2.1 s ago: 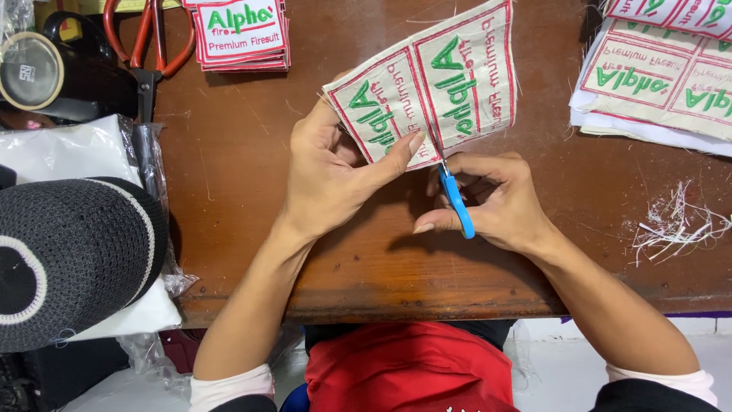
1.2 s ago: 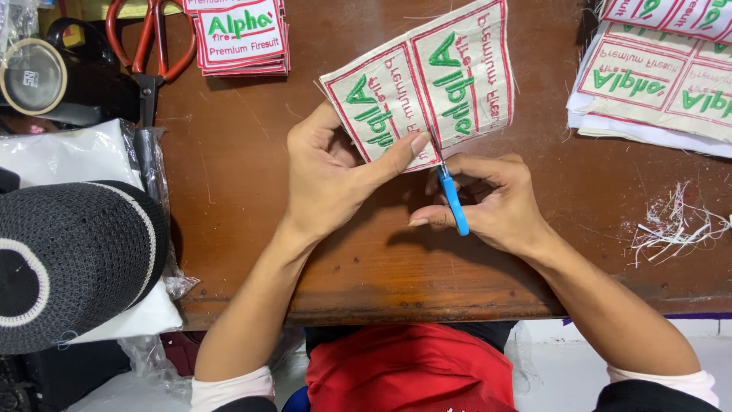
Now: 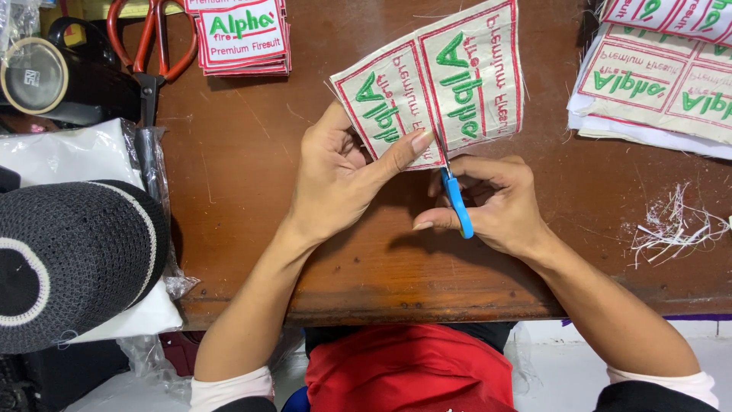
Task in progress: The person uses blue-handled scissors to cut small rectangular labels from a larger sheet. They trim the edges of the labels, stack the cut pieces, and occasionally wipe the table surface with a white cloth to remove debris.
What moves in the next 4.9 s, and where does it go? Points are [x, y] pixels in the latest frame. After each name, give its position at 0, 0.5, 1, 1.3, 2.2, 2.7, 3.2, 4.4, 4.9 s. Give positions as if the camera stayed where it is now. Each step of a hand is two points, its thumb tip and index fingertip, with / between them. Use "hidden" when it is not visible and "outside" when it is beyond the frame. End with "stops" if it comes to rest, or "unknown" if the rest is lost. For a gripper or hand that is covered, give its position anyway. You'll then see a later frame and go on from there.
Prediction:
embroidered Alpha fabric label: [389, 108] [390, 110] [394, 112] [394, 112] [398, 119] [398, 125] stops
embroidered Alpha fabric label: [472, 77] [474, 79] [477, 82] [476, 80] [479, 85] [478, 91] stops
left hand: [421, 143]/[405, 101] [422, 144]/[409, 106] [427, 147]/[411, 106] [427, 147]/[411, 106] [428, 142]/[426, 119] stops
right hand: [418, 229]/[435, 199] [418, 225]/[438, 197] [417, 226]/[432, 189] [418, 222]/[433, 187] [419, 222]/[428, 181] [407, 221]/[423, 194] [414, 223]/[429, 197] [412, 216]/[430, 195] [413, 215]/[431, 194]

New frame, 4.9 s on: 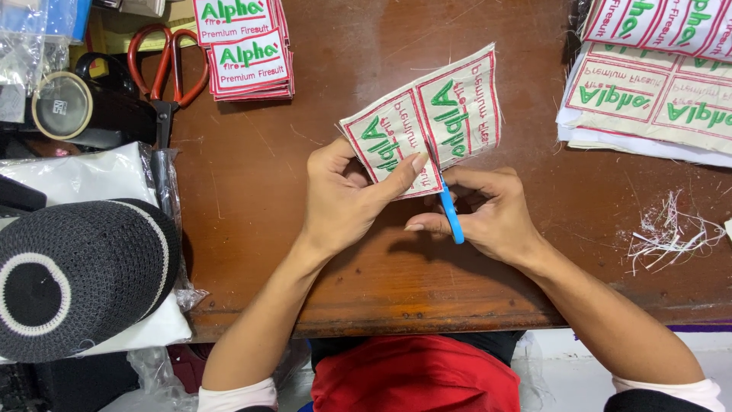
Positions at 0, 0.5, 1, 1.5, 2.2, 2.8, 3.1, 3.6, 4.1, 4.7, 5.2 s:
embroidered Alpha fabric label: [391, 143] [392, 146] [392, 146] [389, 150] [395, 157] [396, 159] [396, 159] [394, 161] [395, 162] [399, 164] [400, 166]
embroidered Alpha fabric label: [460, 110] [461, 112] [462, 113] [459, 115] [461, 118] [464, 120] [464, 119] [463, 122] [465, 125] [468, 128] [470, 129]

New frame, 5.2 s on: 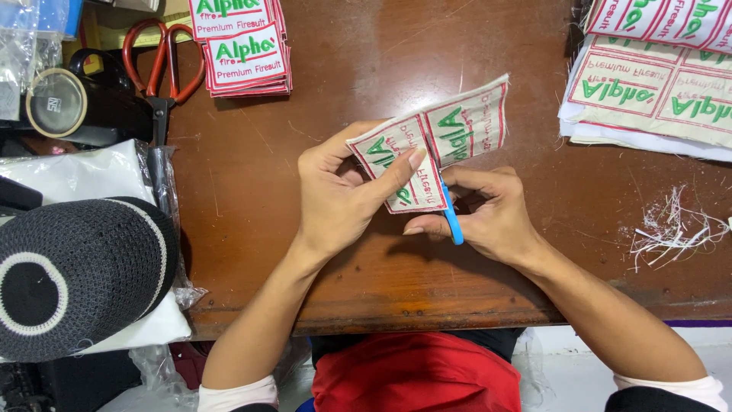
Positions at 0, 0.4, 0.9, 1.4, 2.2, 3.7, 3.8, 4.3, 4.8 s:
embroidered Alpha fabric label: [399, 162] [400, 162] [400, 163] [399, 167] [402, 168] [406, 183] stops
left hand: [419, 157]/[409, 123] [419, 157]/[409, 123] [420, 158]/[410, 122] [419, 157]/[408, 124] [421, 159]/[413, 122] [412, 148]/[405, 135] stops

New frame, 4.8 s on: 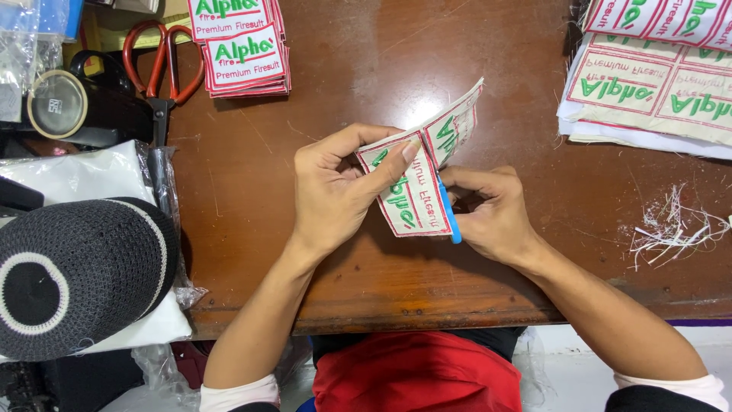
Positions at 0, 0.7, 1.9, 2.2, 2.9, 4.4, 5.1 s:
blue-handled scissors: [445, 201] [446, 201] [445, 199] [446, 199] [445, 198] [449, 199] [495, 136]
embroidered Alpha fabric label: [406, 184] [407, 188] [411, 195] [412, 193] [412, 193] [418, 203] [395, 159]
embroidered Alpha fabric label: [454, 127] [455, 131] [455, 134] [454, 132] [449, 132] [451, 119] [407, 149]
left hand: [412, 150]/[405, 138] [415, 153]/[411, 141] [421, 159]/[418, 147] [421, 158]/[419, 147] [413, 151]/[408, 137] [424, 159]/[421, 147] [391, 126]/[387, 113]
right hand: [406, 223]/[427, 205] [408, 217]/[429, 204] [403, 216]/[428, 205] [404, 218]/[426, 205] [404, 214]/[426, 204] [405, 215]/[427, 201] [451, 156]/[465, 145]

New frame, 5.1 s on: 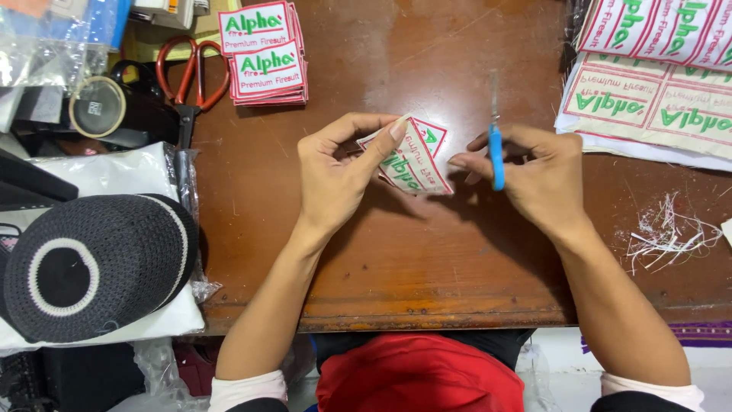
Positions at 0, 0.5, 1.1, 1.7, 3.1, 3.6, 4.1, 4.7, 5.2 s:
blue-handled scissors: [495, 140] [511, 132] [494, 144] [526, 123] [521, 105] [497, 111] [454, 158] [454, 166] [443, 174]
embroidered Alpha fabric label: [405, 158] [402, 143] [398, 142] [366, 149] [480, 128] [442, 144] [391, 111] [384, 97] [375, 79]
left hand: [401, 128]/[398, 117] [398, 117]/[395, 105] [382, 109]/[380, 99] [367, 110]/[370, 87] [541, 126]/[521, 117] [459, 140]/[468, 102] [412, 111]/[397, 84] [382, 129]/[393, 110] [375, 147]/[399, 88]
right hand: [456, 158]/[468, 148] [455, 150]/[472, 137] [452, 167]/[471, 149] [481, 156]/[506, 124] [517, 122]/[538, 137] [490, 139]/[502, 112] [441, 188]/[443, 153] [436, 196]/[436, 176] [420, 204]/[428, 173]

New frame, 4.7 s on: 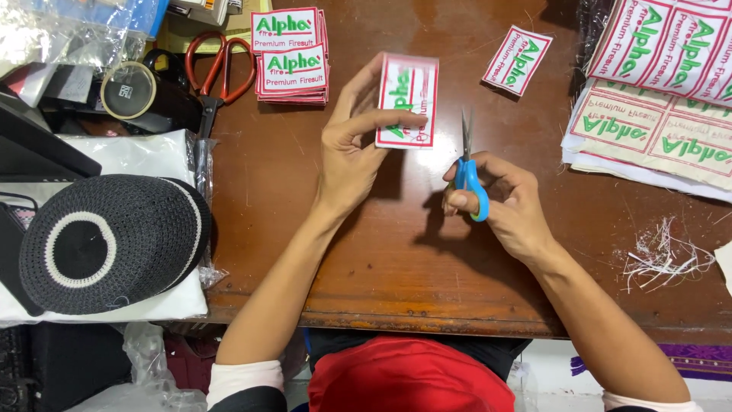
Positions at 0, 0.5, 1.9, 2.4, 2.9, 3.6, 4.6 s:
blue-handled scissors: [467, 172] [455, 179] [519, 145] [475, 171] [455, 200] stops
embroidered Alpha fabric label: [407, 101] [403, 83] [445, 129] [404, 113] [391, 107] stops
left hand: [402, 131]/[416, 114] [396, 146]/[425, 93] [398, 149]/[390, 82] [439, 147]/[431, 142] [431, 152]/[418, 137] stops
right hand: [447, 199]/[448, 181] [431, 206]/[441, 177] [475, 170]/[507, 151] [446, 199]/[466, 166] [434, 233]/[445, 191] stops

